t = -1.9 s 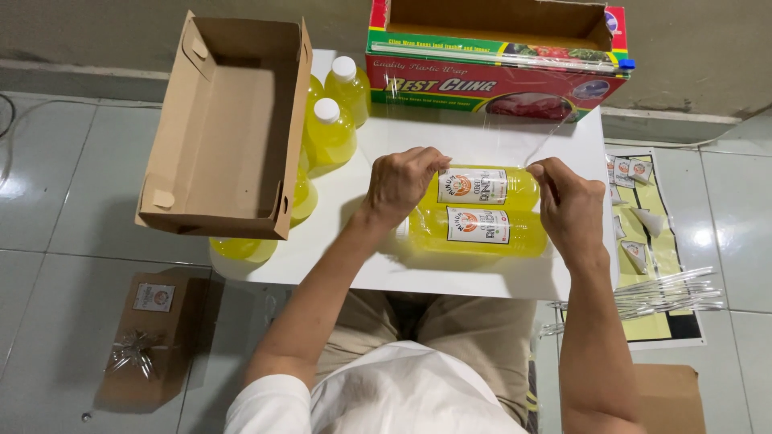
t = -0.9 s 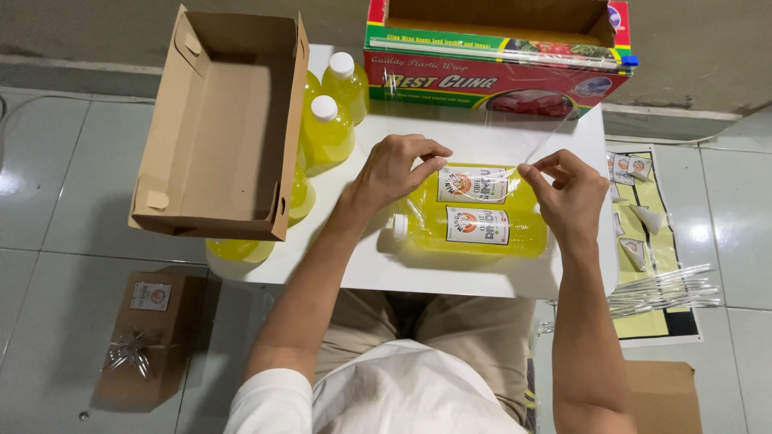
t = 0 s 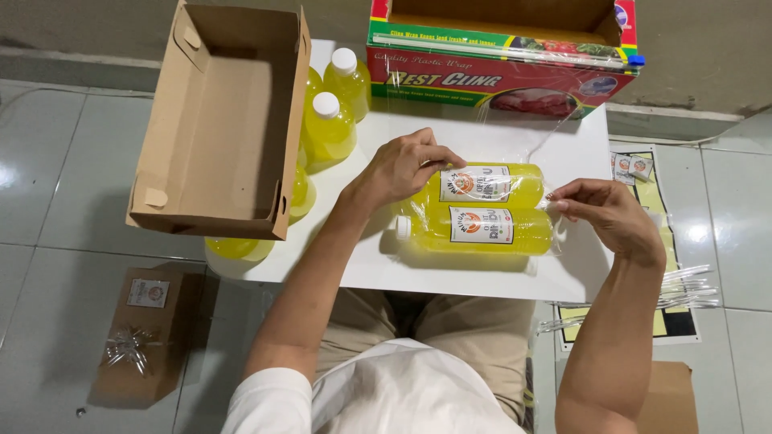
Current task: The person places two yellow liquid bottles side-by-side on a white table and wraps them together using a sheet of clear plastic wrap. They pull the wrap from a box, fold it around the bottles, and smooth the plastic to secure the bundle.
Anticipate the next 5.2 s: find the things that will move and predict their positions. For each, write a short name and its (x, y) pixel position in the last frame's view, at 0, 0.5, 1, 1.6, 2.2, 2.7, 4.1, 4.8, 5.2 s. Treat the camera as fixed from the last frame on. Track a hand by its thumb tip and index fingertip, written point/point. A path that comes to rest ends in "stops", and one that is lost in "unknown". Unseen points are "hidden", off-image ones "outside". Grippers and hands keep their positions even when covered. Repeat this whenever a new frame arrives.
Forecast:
clear plastic wrap sheet: (489, 164) (494, 163) (494, 163) (495, 163) (496, 165) (489, 163) (471, 158) (461, 155) (458, 157)
left hand: (444, 166)/(459, 165) (438, 167)/(458, 164) (434, 152)/(460, 162) (437, 154)/(461, 168) (437, 157)/(462, 170) (436, 156)/(458, 167) (431, 171)/(427, 166) (416, 151)/(406, 126) (435, 232)/(422, 217)
right hand: (561, 207)/(556, 195) (574, 165)/(573, 169) (556, 165)/(549, 168) (552, 165)/(541, 173) (574, 231)/(567, 233) (549, 219)/(549, 219) (464, 169)/(471, 175) (433, 155)/(435, 157) (437, 151)/(434, 154)

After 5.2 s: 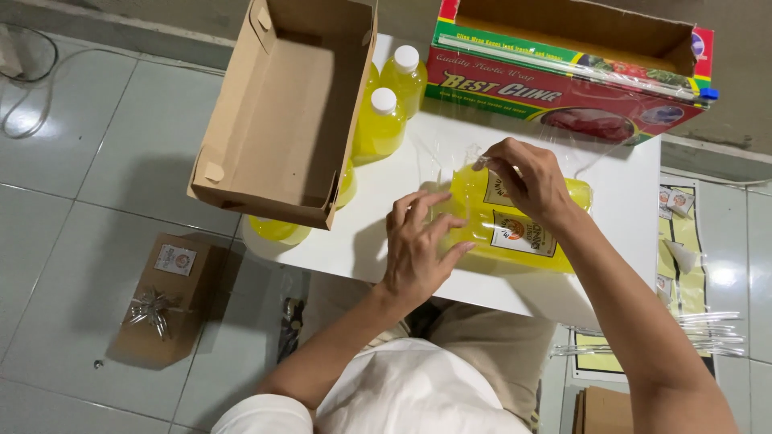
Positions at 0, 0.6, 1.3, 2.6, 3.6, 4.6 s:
left hand: (474, 242)/(463, 225) (449, 233)/(438, 232) (420, 204)/(419, 226) (425, 210)/(423, 211) (425, 199)/(423, 200) (466, 201)/(438, 177)

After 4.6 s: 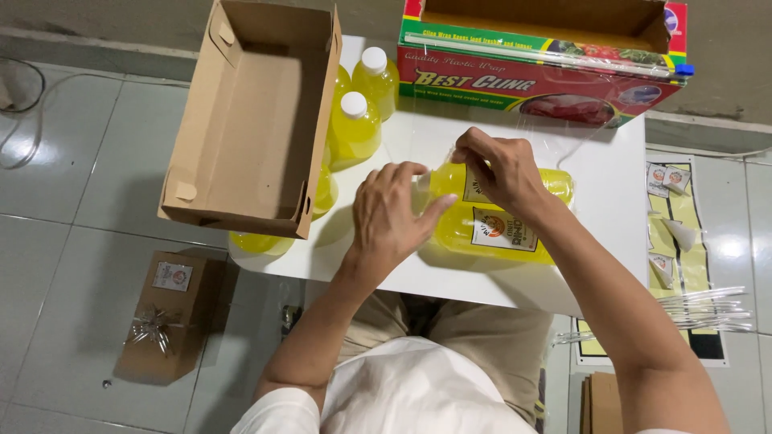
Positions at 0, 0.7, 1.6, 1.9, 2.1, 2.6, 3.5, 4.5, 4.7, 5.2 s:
left hand: (447, 196)/(418, 174) (462, 186)/(443, 192) (454, 172)/(437, 187) (458, 186)/(440, 194) (454, 178)/(435, 188) (439, 167)/(432, 178) (416, 155)/(432, 143) (425, 252)/(414, 239) (420, 246)/(412, 240) (407, 241)/(400, 246)
right hand: (460, 148)/(459, 154) (457, 163)/(464, 151) (465, 177)/(469, 187) (467, 160)/(474, 169) (468, 161)/(470, 162) (452, 167)/(458, 168) (440, 188)/(434, 177) (442, 187)/(437, 182) stops

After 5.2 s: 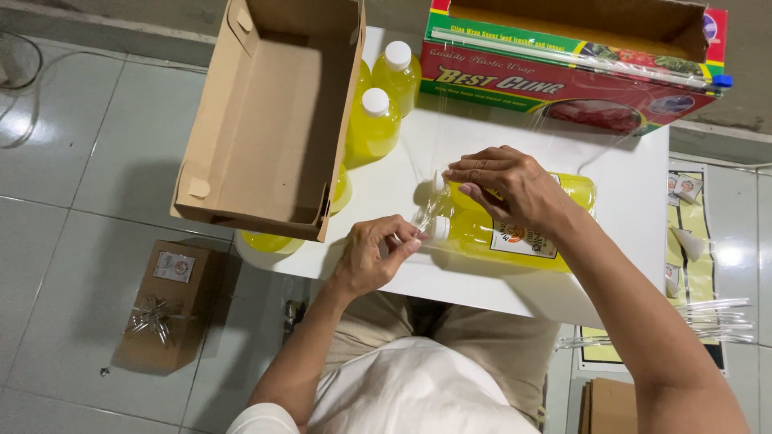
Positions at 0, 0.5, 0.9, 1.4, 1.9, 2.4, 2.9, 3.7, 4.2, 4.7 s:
left hand: (417, 242)/(409, 247) (425, 216)/(414, 219) (418, 199)/(417, 206) (416, 200)/(406, 209) (423, 202)/(415, 201) (424, 205)/(419, 213) (420, 190)/(409, 198) (467, 195)/(465, 189) (568, 194)/(569, 181) (604, 212)/(609, 189)
right hand: (458, 187)/(452, 182) (456, 188)/(452, 183) (457, 187)/(453, 183) (455, 186)/(452, 181) (452, 179)/(445, 178) (438, 175)/(442, 174) (443, 155)/(438, 155) (438, 139)/(435, 145) (620, 181)/(613, 190) (598, 213)/(585, 230)

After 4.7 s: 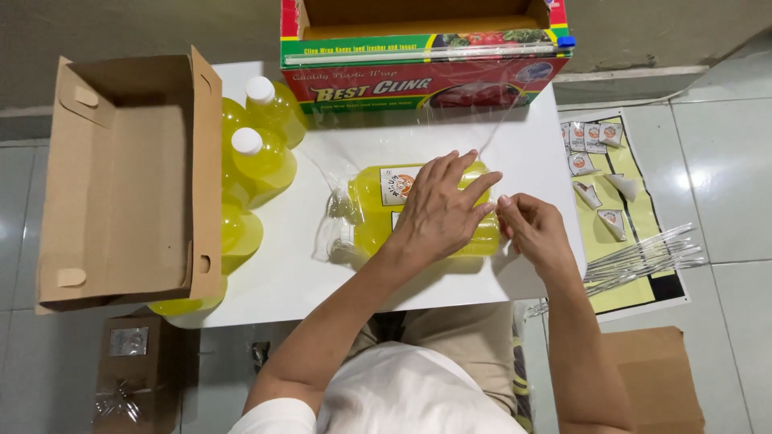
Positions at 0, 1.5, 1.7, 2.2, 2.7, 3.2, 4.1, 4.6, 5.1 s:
clear plastic wrap sheet: (410, 165) (405, 164) (394, 162) (406, 154) (405, 149) (395, 151) (413, 145) stops
blue slide cutter: (566, 42) (566, 42) (566, 42) (557, 40) (511, 38) (334, 55) (272, 61) stops
left hand: (493, 199)/(496, 174) (494, 205)/(495, 159) (482, 197)/(483, 174) (382, 152)/(344, 115) (345, 140)/(313, 118) (335, 132)/(326, 122) (328, 118)/(321, 107) (320, 93)/(323, 88) (310, 88)/(324, 84)
right hand: (501, 196)/(498, 214) (504, 217)/(500, 214) (538, 182)/(524, 176) (567, 48)/(552, 26) (527, 38)/(507, 24) (363, 50)/(349, 51) (519, 39)/(522, 52) (522, 58)/(520, 75) (526, 68)/(523, 66)

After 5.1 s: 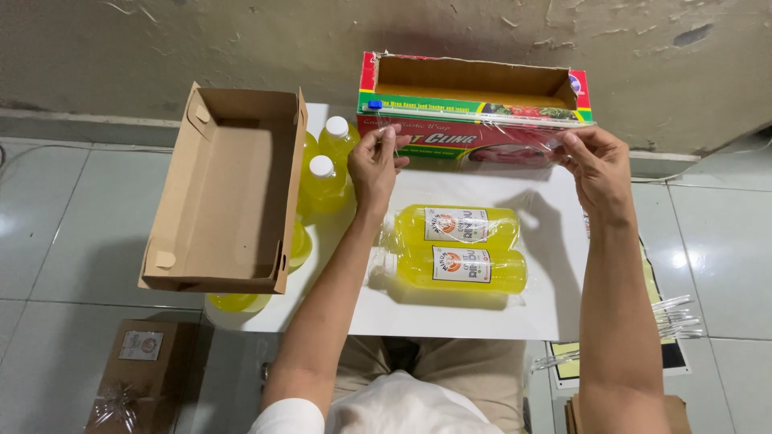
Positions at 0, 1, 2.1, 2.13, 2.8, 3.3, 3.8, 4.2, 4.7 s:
clear plastic wrap sheet: (470, 183) (466, 184) (466, 220) (466, 223) (463, 243) (467, 244) (464, 247) (461, 248) (459, 253)
left hand: (390, 129)/(399, 127) (392, 143)/(397, 137) (379, 216)/(383, 208) (379, 219)/(382, 213) (369, 258)/(376, 251) (369, 243)/(379, 252) (373, 274)/(373, 242) (367, 274)/(367, 250) (369, 283)/(370, 269)
right hand: (567, 136)/(564, 134) (597, 161)/(590, 158) (599, 237)/(598, 233) (598, 239)/(598, 234) (583, 279)/(582, 268) (605, 278)/(582, 273) (574, 276)/(573, 267) (571, 280)/(572, 270) (559, 287)/(557, 276)

